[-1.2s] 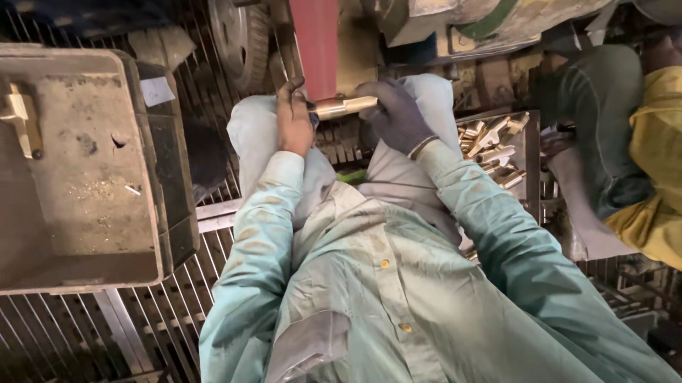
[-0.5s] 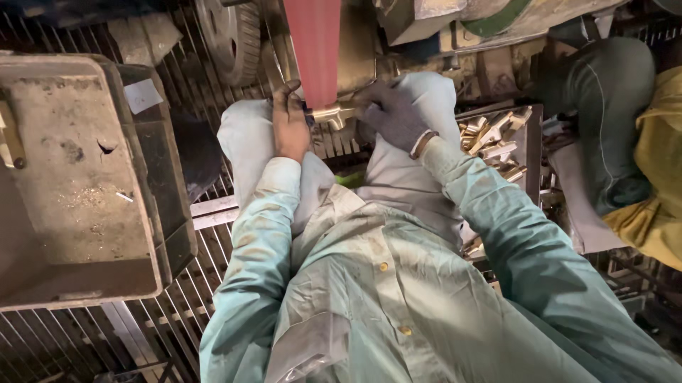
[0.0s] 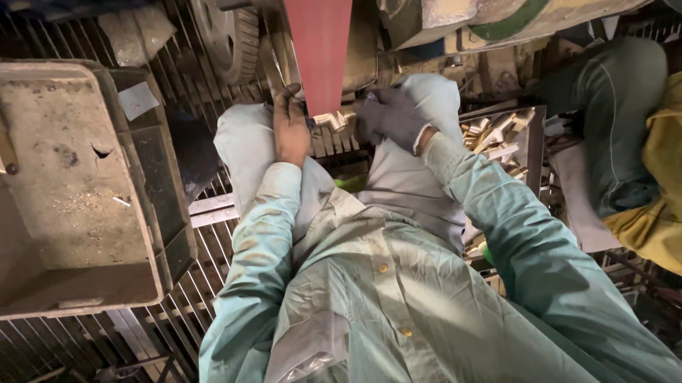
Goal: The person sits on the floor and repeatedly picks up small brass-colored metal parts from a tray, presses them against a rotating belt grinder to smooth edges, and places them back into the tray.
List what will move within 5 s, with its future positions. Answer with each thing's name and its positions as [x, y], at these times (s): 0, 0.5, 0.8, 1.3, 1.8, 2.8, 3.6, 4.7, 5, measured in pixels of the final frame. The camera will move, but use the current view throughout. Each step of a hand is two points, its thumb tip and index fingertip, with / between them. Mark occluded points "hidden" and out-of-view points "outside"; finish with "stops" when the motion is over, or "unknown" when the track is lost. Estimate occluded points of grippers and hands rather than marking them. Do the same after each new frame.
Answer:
left hand: [295, 99]/[299, 87] [295, 100]/[299, 88] [293, 97]/[297, 84] [288, 96]/[289, 78] [288, 101]/[290, 86] [291, 100]/[290, 81] [284, 98]/[285, 85] [282, 92]/[282, 78] [279, 94]/[279, 78]
right hand: [358, 103]/[361, 112] [371, 118]/[355, 102] [363, 114]/[362, 103] [357, 123]/[359, 101] [352, 116]/[351, 105] [361, 113]/[361, 96] [354, 114]/[358, 98] [358, 122]/[359, 104] [362, 129]/[366, 106]

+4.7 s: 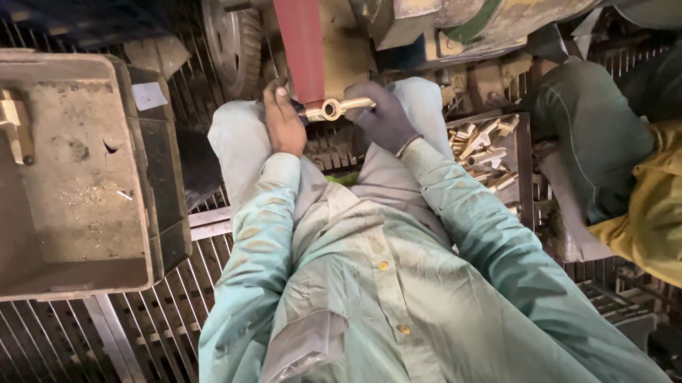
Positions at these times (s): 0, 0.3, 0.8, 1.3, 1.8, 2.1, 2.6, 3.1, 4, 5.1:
brass T-shaped fitting: [334, 109] [335, 110] [334, 105] [334, 106] [333, 108] [333, 111] [331, 111] [332, 108] [334, 107] [330, 145]
small dark cloth pad: [299, 111] [296, 108] [302, 115] [303, 115] [304, 118] [303, 116] [300, 116] [300, 115] [303, 117] [299, 140]
left hand: [280, 88]/[281, 78] [277, 89]/[278, 77] [280, 92]/[286, 82] [282, 92]/[288, 84] [282, 94]/[289, 86] [282, 92]/[289, 87] [279, 92]/[285, 86] [278, 88]/[281, 80] [281, 93]/[290, 84] [283, 119]/[290, 117]
right hand: [350, 114]/[351, 97] [353, 120]/[356, 98] [353, 111]/[355, 94] [350, 106]/[354, 98] [345, 101]/[356, 96] [350, 99]/[354, 93] [345, 92]/[349, 98] [354, 100]/[357, 93] [349, 100]/[356, 92] [346, 167]/[344, 148]

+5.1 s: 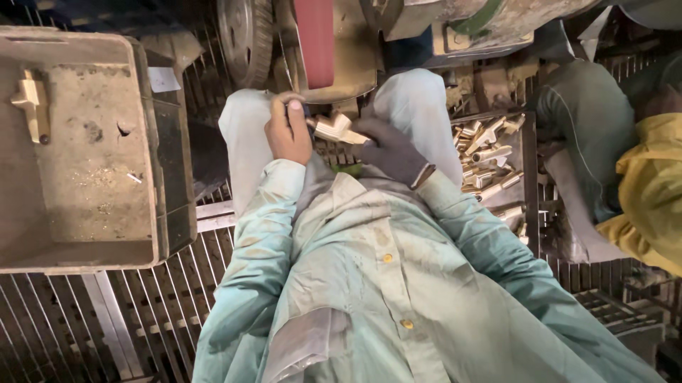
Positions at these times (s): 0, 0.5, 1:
brass T-shaped fitting: [339, 130] [344, 125] [382, 88]
small dark cloth pad: [309, 123] [293, 115] [285, 108]
left hand: [295, 102]/[302, 101] [273, 96]/[286, 94] [263, 89]/[282, 93]
right hand: [354, 152]/[352, 134] [352, 147]/[355, 138] [374, 124]/[372, 127]

